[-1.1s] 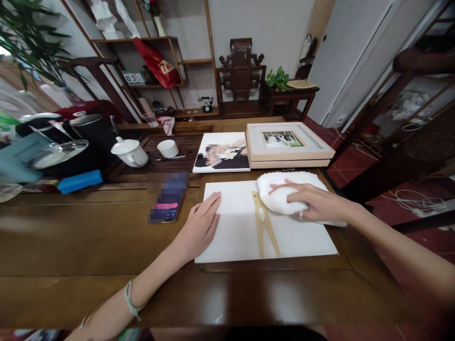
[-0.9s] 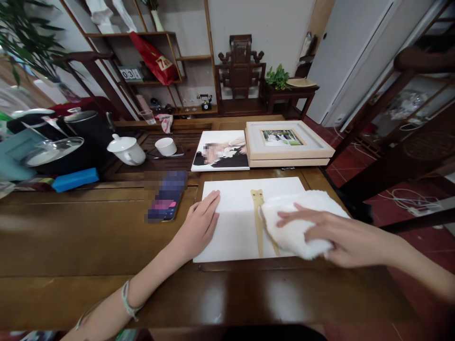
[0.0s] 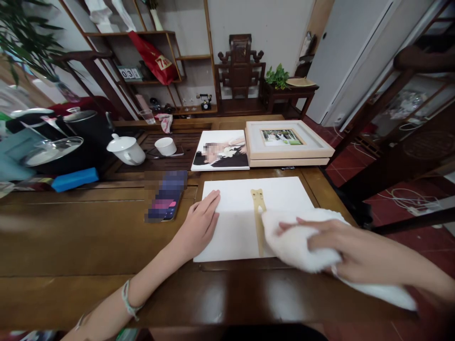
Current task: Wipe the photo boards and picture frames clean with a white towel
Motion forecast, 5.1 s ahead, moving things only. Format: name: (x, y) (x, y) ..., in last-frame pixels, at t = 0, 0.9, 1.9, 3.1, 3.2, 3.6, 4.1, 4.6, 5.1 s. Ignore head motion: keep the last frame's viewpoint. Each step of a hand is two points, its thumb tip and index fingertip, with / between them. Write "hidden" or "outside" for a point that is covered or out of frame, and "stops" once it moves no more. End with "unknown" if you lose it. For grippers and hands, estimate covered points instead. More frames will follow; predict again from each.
white towel: (313, 244) (284, 217) (257, 242) (253, 185) (269, 185) (287, 193) (257, 241) (248, 214) (305, 191)
left hand: (218, 213)/(224, 196) (217, 213)/(223, 196) (212, 218)/(224, 195) (217, 213)/(224, 196) (217, 213)/(223, 196) (214, 207)/(219, 192) (209, 205)/(216, 191) (204, 202)/(212, 192) (216, 213)/(220, 204)
right hand: (335, 258)/(309, 261) (285, 242)/(266, 246) (236, 279)/(235, 269) (261, 200)/(244, 198) (274, 200)/(257, 196) (280, 205)/(263, 201) (233, 278)/(234, 272) (224, 235)/(219, 234) (296, 205)/(277, 196)

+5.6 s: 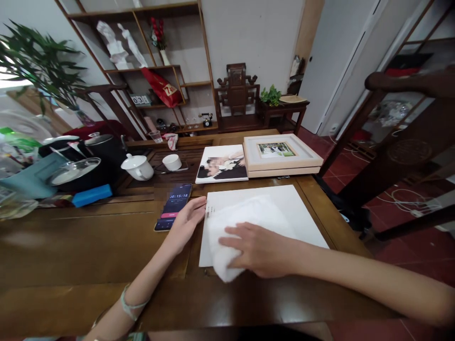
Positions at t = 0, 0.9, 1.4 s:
white towel: (247, 232) (306, 219) (311, 221)
left hand: (208, 208)/(207, 199) (194, 194)/(204, 193) unknown
right hand: (243, 253)/(230, 259) (290, 253)/(297, 251) (309, 245)/(305, 241)

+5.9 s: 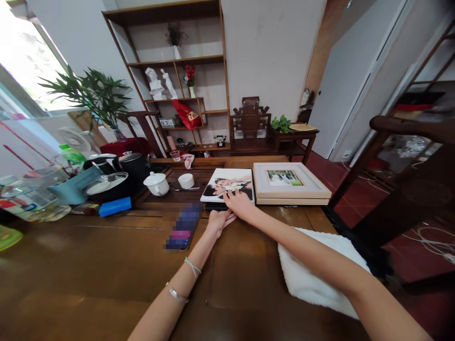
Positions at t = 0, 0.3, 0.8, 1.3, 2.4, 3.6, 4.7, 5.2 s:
white towel: (321, 272) (321, 272) (321, 272) (321, 272) (321, 272) (321, 272) (321, 272) (322, 256)
picture frame with garden wedding photo: (287, 178) (287, 178) (287, 178) (287, 178) (287, 178) (285, 177) (225, 239) (225, 263)
left hand: (230, 203)/(231, 204) (228, 206)/(232, 210) (227, 207)/(230, 212) (231, 205)/(230, 210) (245, 206)/(241, 208) (262, 182)/(255, 183) (190, 271)/(183, 265) (185, 291)/(178, 279)

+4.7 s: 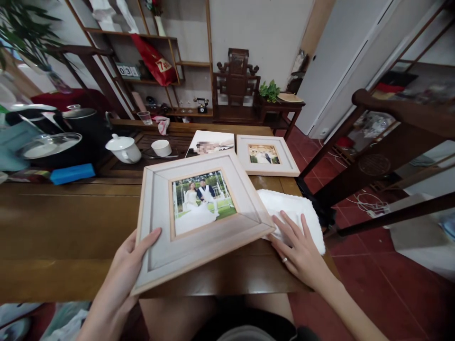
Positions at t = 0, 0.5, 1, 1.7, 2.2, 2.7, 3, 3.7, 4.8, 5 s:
white towel: (293, 216) (287, 213) (303, 216) (302, 219) (302, 219) (300, 217) (300, 213) (334, 197) (269, 208) (268, 208)
picture frame with garden wedding photo: (203, 203) (204, 223) (223, 225) (229, 223) (231, 222) (231, 222) (237, 216) stops
left hand: (168, 231)/(162, 227) (164, 247)/(158, 238) (190, 242)/(184, 239) (198, 235)/(194, 232) (198, 233)/(194, 231) (195, 232)/(191, 231) (193, 235)/(187, 231) (197, 229)/(183, 209) (203, 227)/(210, 209) (203, 225)/(211, 207)
right hand: (284, 246)/(269, 238) (309, 229)/(299, 208) (325, 225)/(326, 216) (341, 219)/(332, 227) (315, 215)/(325, 204) (326, 207)/(332, 194) (291, 244)/(294, 238) (317, 212)/(339, 212) (277, 231)/(267, 235) (276, 229)/(265, 232)

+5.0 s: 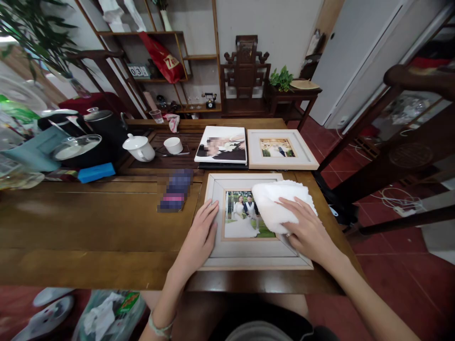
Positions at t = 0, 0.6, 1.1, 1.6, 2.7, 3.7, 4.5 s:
white towel: (284, 206) (282, 203) (282, 203) (296, 189) (277, 193) (272, 203) (260, 222)
left hand: (216, 221)/(224, 203) (212, 221)/(225, 202) (214, 213)/(224, 197) (214, 213)/(223, 197) (213, 215)/(224, 198) (213, 214)/(223, 197) (214, 210)/(224, 198)
right hand: (293, 228)/(281, 230) (288, 225)/(279, 229) (287, 225)/(280, 231) (299, 209)/(293, 204) (277, 211)/(263, 202) (267, 225)/(249, 219) (255, 243)/(236, 239)

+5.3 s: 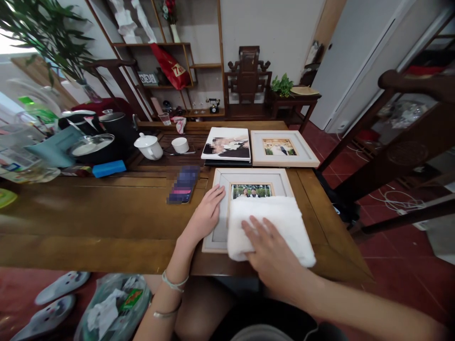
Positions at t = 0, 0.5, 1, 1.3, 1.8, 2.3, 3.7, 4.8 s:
white towel: (269, 227) (280, 208) (253, 202) (259, 221) (234, 176) (287, 178) (279, 206) (273, 178)
right hand: (247, 257)/(245, 253) (267, 230)/(257, 224) (239, 221)/(233, 214) (250, 250)/(240, 244) (233, 189)/(220, 188) (287, 191)/(269, 189) (275, 232)/(257, 224) (268, 193)/(250, 181)

